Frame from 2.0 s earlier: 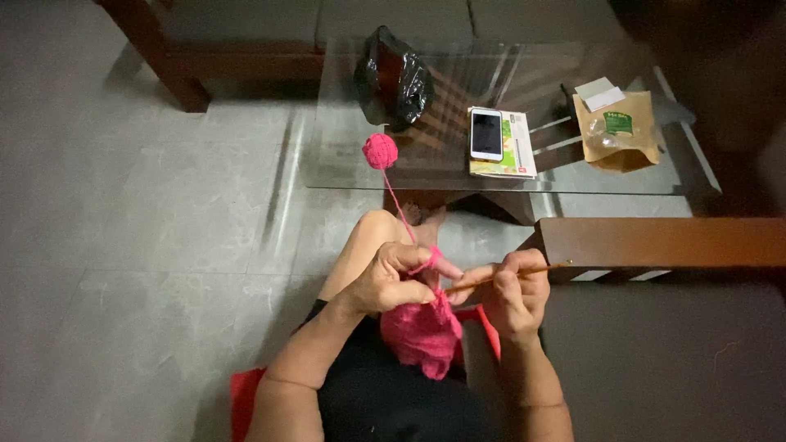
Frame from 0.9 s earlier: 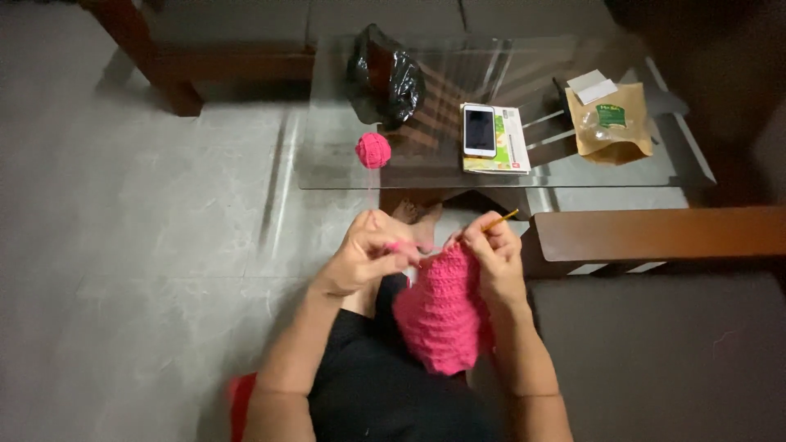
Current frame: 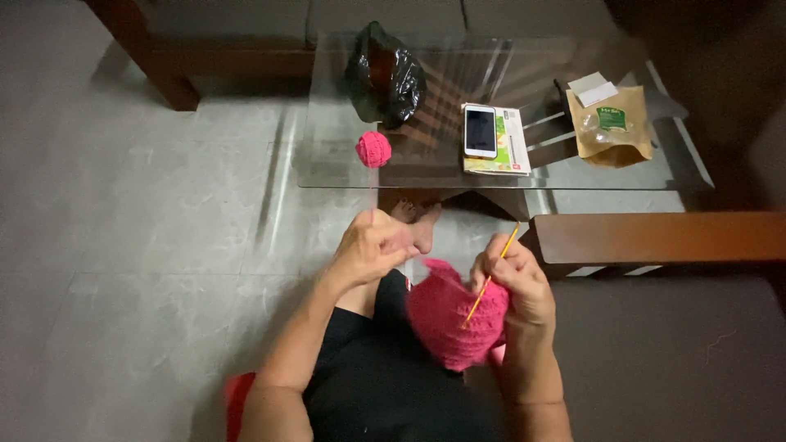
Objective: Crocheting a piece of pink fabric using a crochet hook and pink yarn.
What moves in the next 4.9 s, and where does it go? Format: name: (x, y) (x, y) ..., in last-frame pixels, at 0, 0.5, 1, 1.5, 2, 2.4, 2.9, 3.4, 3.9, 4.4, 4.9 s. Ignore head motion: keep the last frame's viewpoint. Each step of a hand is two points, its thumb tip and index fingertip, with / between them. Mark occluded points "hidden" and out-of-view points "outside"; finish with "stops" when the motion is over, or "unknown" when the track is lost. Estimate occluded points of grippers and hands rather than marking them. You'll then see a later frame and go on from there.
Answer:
pink crocheted fabric: (454, 317) (441, 319) (429, 314) (425, 316) (418, 332) (409, 330) (403, 333) (394, 338) (399, 337) (393, 346) (393, 336)
gold crochet hook: (493, 274) (473, 270) (452, 248) (475, 265) (448, 285) (476, 295) (494, 307) (492, 298) (493, 303) (491, 307) (489, 288)
left hand: (409, 257)/(402, 250) (406, 261)/(374, 263) (432, 285)/(391, 191) (449, 271)/(390, 196) (432, 280)/(394, 199) (427, 293)/(391, 199) (424, 296)/(407, 206) (418, 315)/(438, 230) (435, 313)/(454, 238) (423, 317)/(462, 260) (425, 315)/(458, 242)
right hand: (490, 262)/(491, 265) (472, 253)/(473, 258) (458, 234)/(459, 243) (471, 250)/(473, 261) (431, 294)/(441, 287) (483, 301)/(466, 297) (492, 315)/(474, 313) (495, 299)/(483, 311) (492, 304)/(489, 318) (487, 300)/(477, 316) (477, 285)/(475, 297)

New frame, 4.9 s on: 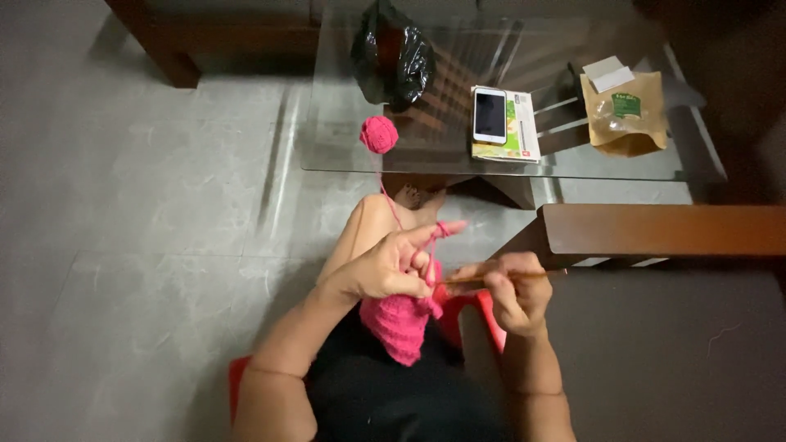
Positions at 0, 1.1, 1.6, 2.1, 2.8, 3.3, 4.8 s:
pink crocheted fabric: (399, 323) (394, 321) (406, 313) (439, 312) (417, 298) (435, 287) (412, 285)
gold crochet hook: (500, 277) (501, 268) (508, 261) (516, 270) (503, 273) (478, 274) (451, 236)
left hand: (431, 302)/(468, 229) (431, 298)/(465, 234) (438, 278)/(446, 221) (447, 260)/(447, 225) (438, 266)/(434, 249) (435, 240)/(427, 226) (433, 260)/(429, 216)
right hand: (487, 274)/(485, 286) (494, 266)/(485, 284) (505, 255)/(509, 271) (522, 270)/(507, 276) (496, 275)/(484, 283) (468, 282)/(467, 273) (454, 223)/(461, 233)

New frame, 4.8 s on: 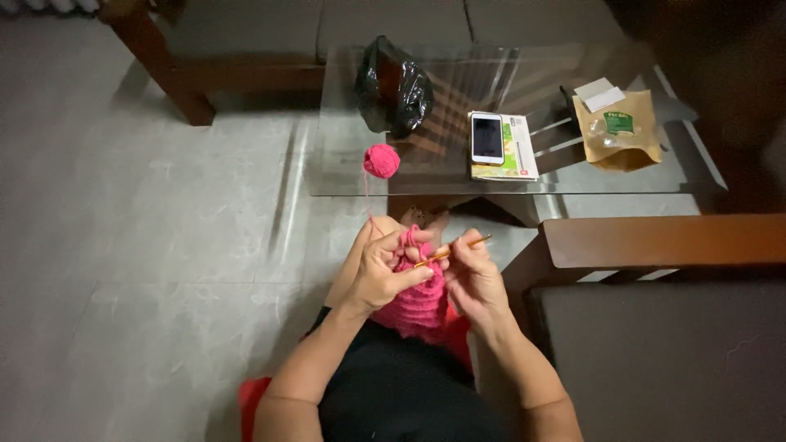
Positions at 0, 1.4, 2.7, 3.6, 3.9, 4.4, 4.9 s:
pink crocheted fabric: (415, 302) (419, 327) (424, 304) (418, 303) (424, 316) (411, 306) (416, 308)
gold crochet hook: (452, 253) (473, 259) (485, 243) (463, 249) (478, 257) (486, 245) (485, 255)
left hand: (435, 276)/(429, 234) (412, 279)/(422, 243) (432, 280)/(429, 240) (430, 270)/(420, 225) (429, 277)/(416, 225) (424, 273)/(414, 225) (422, 265)/(414, 231)
right hand: (454, 240)/(462, 250) (466, 259)/(478, 254) (486, 235)/(495, 237) (466, 241)/(470, 250) (467, 249)/(475, 269) (476, 241)/(485, 244) (473, 247)/(481, 255)

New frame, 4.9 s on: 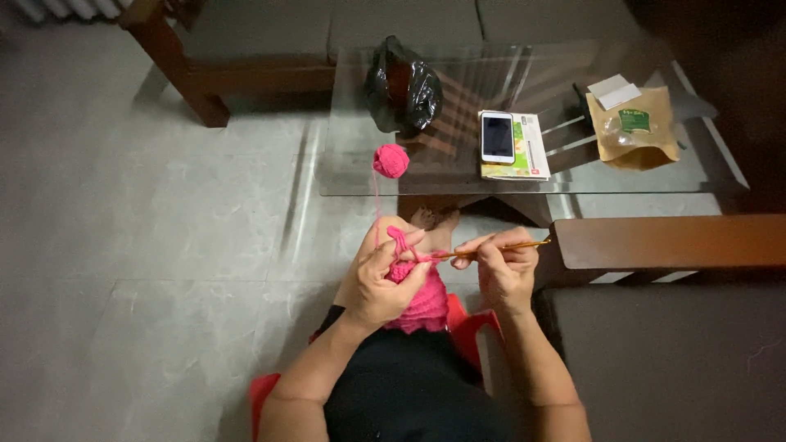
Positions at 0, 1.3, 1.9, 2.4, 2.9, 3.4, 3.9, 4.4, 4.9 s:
pink crocheted fabric: (421, 302) (423, 303) (415, 312) (413, 316) (380, 316) (376, 310) (377, 307) (379, 301) (385, 308)
gold crochet hook: (491, 250) (501, 248) (489, 259) (487, 257) (453, 247) (412, 251) (420, 251) (460, 231) (453, 259)
left hand: (428, 260)/(419, 226) (426, 265)/(398, 210) (425, 268)/(378, 206) (432, 273)/(403, 222) (394, 274)/(368, 204) (391, 253)/(350, 198) (395, 261)/(345, 201) (396, 253)/(367, 206) (401, 262)/(400, 246)
right hand: (479, 242)/(488, 251) (492, 237)/(497, 247) (476, 255)/(484, 260) (475, 254)/(482, 260) (444, 239)/(453, 232) (401, 266)/(397, 263) (407, 262)/(404, 259) (454, 226)/(440, 232) (441, 256)/(439, 255)

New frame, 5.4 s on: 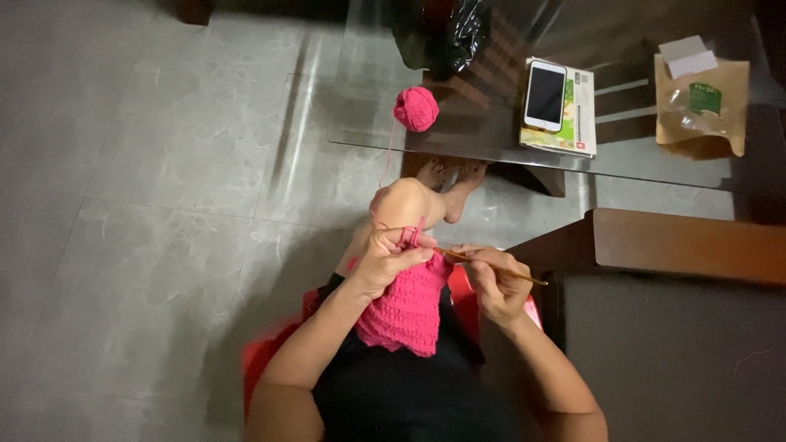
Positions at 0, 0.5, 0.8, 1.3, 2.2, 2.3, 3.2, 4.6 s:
pink crocheted fabric: (404, 306) (411, 305) (418, 302) (418, 304) (415, 316) (415, 313) stops
gold crochet hook: (489, 266) (471, 264) (475, 238) (479, 241) (474, 288) (474, 290) (482, 254) (497, 253)
left hand: (433, 253)/(432, 240) (446, 273)/(425, 198) (446, 266)/(387, 176) (432, 271)/(393, 179) (441, 272)/(418, 202) (442, 273)/(420, 205) (428, 251)/(416, 210) (418, 248)/(379, 184)
right hand: (475, 260)/(470, 256) (453, 262)/(451, 255) (478, 233)/(469, 231) (482, 234)/(471, 234) (453, 282)/(451, 286) (452, 284)/(447, 279) (491, 251)/(475, 253) (508, 250)/(490, 250)

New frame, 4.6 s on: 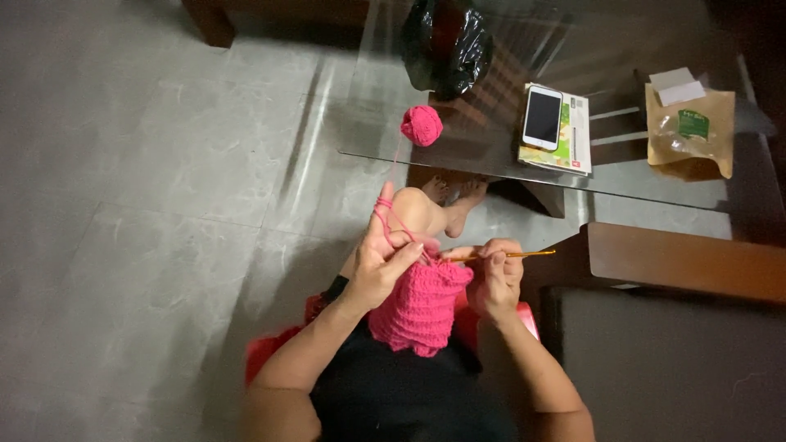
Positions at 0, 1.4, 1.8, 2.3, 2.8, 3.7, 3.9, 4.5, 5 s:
pink crocheted fabric: (418, 306) (420, 311) (424, 305) (425, 305) (423, 311) (434, 307) (436, 303) (437, 304) (442, 313)
gold crochet hook: (494, 257) (468, 282) (489, 267) (498, 269) (461, 302) (464, 293) (469, 287) (497, 285) (510, 297)
left hand: (419, 247)/(385, 187) (438, 266)/(413, 211) (433, 261)/(419, 219) (438, 262)/(421, 222) (438, 259)/(389, 201) (448, 263)/(377, 192) (443, 253)/(421, 194) (419, 238)/(411, 196) (444, 294)/(384, 187)
right hand: (504, 253)/(488, 254) (450, 282)/(444, 271) (491, 269)/(472, 265) (498, 270)/(483, 273) (437, 284)/(441, 279) (451, 280)/(447, 272) (459, 289)/(453, 273) (488, 281)/(474, 273) (499, 294)/(482, 283)

